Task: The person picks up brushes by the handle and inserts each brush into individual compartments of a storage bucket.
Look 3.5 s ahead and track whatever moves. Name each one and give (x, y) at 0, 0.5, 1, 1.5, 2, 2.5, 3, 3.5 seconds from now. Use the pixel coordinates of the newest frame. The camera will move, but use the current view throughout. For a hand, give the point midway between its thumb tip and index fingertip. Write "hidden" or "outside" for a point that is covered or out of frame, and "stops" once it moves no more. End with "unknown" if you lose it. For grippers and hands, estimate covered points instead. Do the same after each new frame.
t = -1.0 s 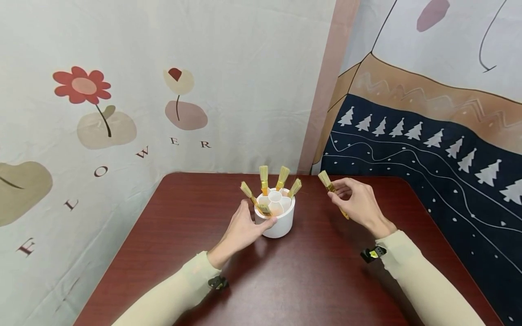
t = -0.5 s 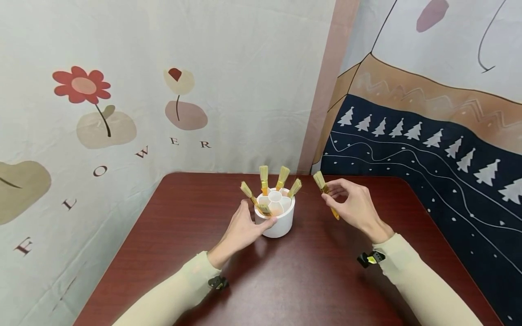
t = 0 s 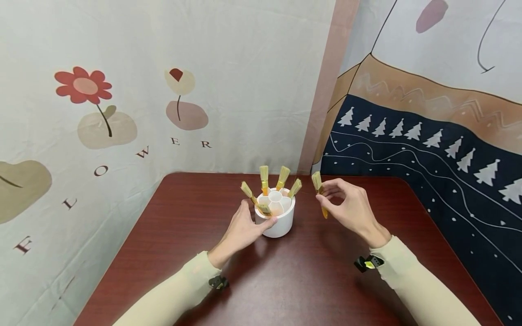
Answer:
small paintbrush with yellow-orange handle: (321, 193) (311, 193) (307, 191) (304, 191) (297, 199) (294, 205) (288, 206) (288, 206)
right hand: (313, 194) (307, 194) (302, 194) (298, 195) (292, 202) (287, 208) (287, 210) (294, 213)

